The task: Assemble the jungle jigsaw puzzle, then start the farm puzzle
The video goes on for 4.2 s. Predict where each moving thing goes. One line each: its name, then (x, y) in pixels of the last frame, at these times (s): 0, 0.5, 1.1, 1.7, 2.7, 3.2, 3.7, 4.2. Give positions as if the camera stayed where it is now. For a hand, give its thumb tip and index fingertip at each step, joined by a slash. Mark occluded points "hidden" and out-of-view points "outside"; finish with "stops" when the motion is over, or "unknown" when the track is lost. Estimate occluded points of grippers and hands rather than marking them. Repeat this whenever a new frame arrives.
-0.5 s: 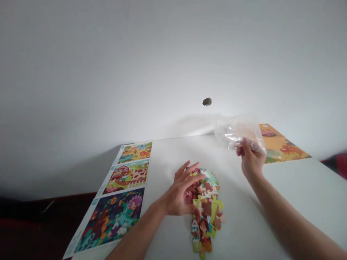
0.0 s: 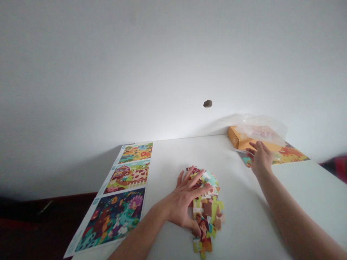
pile of farm puzzle pieces: (205, 206) (206, 195) (195, 178) (191, 170) (192, 163) (191, 162) stops
left hand: (199, 244)/(211, 188) (205, 217)/(207, 177) (193, 181)/(191, 162) (188, 181)/(188, 164) (185, 174)/(183, 159) (178, 170)/(179, 157) (183, 173)/(188, 164) (175, 169)/(176, 158)
right hand: (257, 141)/(256, 143) (215, 160)/(215, 162) (202, 184)/(201, 160) (201, 182)/(196, 161) (207, 179)/(200, 160) (207, 172)/(200, 160) (203, 178)/(196, 170) (207, 169)/(201, 155)

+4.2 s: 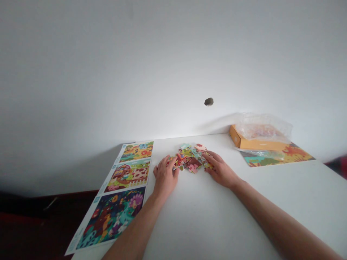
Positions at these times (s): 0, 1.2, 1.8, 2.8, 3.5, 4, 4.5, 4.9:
left hand: (176, 168)/(177, 157) (189, 176)/(192, 167) (178, 168)/(181, 156) (172, 165)/(161, 160) (172, 164)/(160, 160) (190, 181)/(195, 166) (180, 171)/(187, 162) (177, 168)/(178, 158)
right hand: (208, 168)/(201, 154) (206, 171)/(201, 158) (200, 170)/(199, 153) (204, 166)/(202, 155) (203, 164)/(202, 155) (204, 167)/(204, 152) (209, 160)/(207, 153) (206, 164)/(206, 152)

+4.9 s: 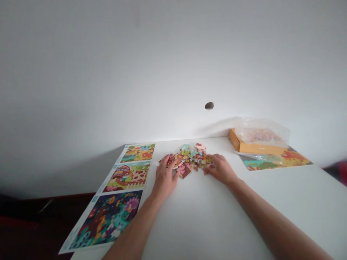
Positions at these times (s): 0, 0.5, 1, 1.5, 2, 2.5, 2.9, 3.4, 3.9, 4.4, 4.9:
green and brown puzzle piece: hidden (206, 157) (215, 152) (221, 148) (210, 165) hidden hidden hidden hidden hidden hidden
brown edge puzzle piece with green stripe: hidden hidden hidden hidden hidden (210, 160) (219, 154) (216, 162) (220, 159) stops
corner puzzle piece with white fence: hidden hidden hidden hidden hidden hidden hidden hidden hidden (212, 168) (213, 200)
left hand: (177, 171)/(178, 161) (183, 178)/(189, 166) (183, 178)/(187, 167) (188, 184)/(196, 173) (191, 186)/(198, 175) (190, 186)/(197, 172) (190, 185)/(196, 173) (188, 181)/(190, 172) (187, 180)/(191, 172) stops
right hand: (206, 168)/(206, 156) (208, 161)/(209, 153) (219, 152)/(216, 155) (225, 150)/(223, 150) (208, 166)/(210, 157) (213, 159)/(212, 159) (225, 150)/(223, 151) (211, 165)/(213, 155) (221, 154)/(223, 147) (212, 163)/(210, 152) (212, 191)/(205, 193)

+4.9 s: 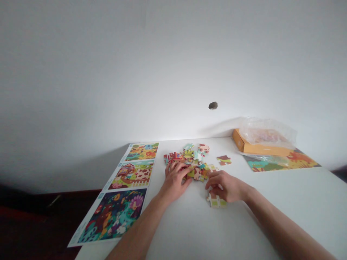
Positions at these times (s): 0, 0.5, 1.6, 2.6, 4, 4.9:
corner puzzle piece with white fence: (217, 200) (219, 207) stops
left hand: (190, 178)/(193, 169) (190, 178)/(193, 170) (183, 173)/(188, 166) (193, 186)/(200, 174) (191, 174)/(192, 165) (194, 183)/(198, 176)
right hand: (215, 191)/(208, 193) (216, 200)/(211, 199) (208, 173)/(205, 160) (218, 174)/(211, 159) (201, 180)/(202, 180) (203, 173)/(200, 160)

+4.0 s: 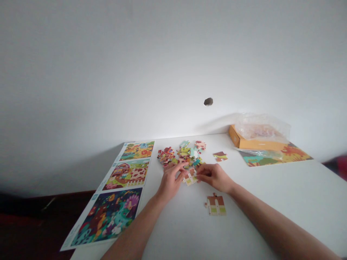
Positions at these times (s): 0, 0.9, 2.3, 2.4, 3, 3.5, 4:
edge puzzle piece with white fence: (190, 177) hidden hidden hidden (187, 170) (180, 168) (191, 187)
left hand: (187, 172)/(188, 163) (190, 180)/(194, 173) (174, 165)/(177, 155) (175, 165)/(178, 156) (186, 178)/(188, 161) (182, 171)/(181, 161) (194, 199)/(196, 182)
right hand: (197, 177)/(198, 177) (200, 170)/(196, 157) (199, 176)/(193, 161) (198, 177)/(192, 160) (195, 175)/(192, 159) (199, 171)/(194, 161) (208, 198)/(198, 161)

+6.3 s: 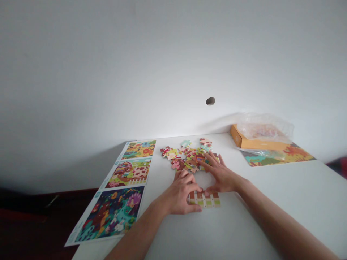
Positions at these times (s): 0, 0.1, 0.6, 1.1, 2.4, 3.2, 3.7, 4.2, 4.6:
corner puzzle piece with white fence: (212, 199) (212, 199) (212, 199) (212, 201) (216, 205) stops
edge puzzle piece with white fence: (197, 199) (196, 199) (197, 199) (196, 199) (199, 206) (199, 206) (201, 209) stops
left hand: (203, 214)/(202, 193) (202, 214)/(202, 193) (202, 214)/(200, 195) (203, 214)/(199, 196) (205, 224)/(203, 200) (203, 227)/(204, 200) (204, 229)/(205, 203) (178, 167)/(175, 158) (190, 178)/(193, 163)
right hand: (206, 195)/(198, 161) (206, 195)/(198, 160) (205, 196)/(196, 161) (200, 200)/(194, 160) (207, 199)/(199, 162) (212, 195)/(203, 159) (212, 196)/(204, 160) (199, 177)/(195, 161) (200, 178)/(191, 165)

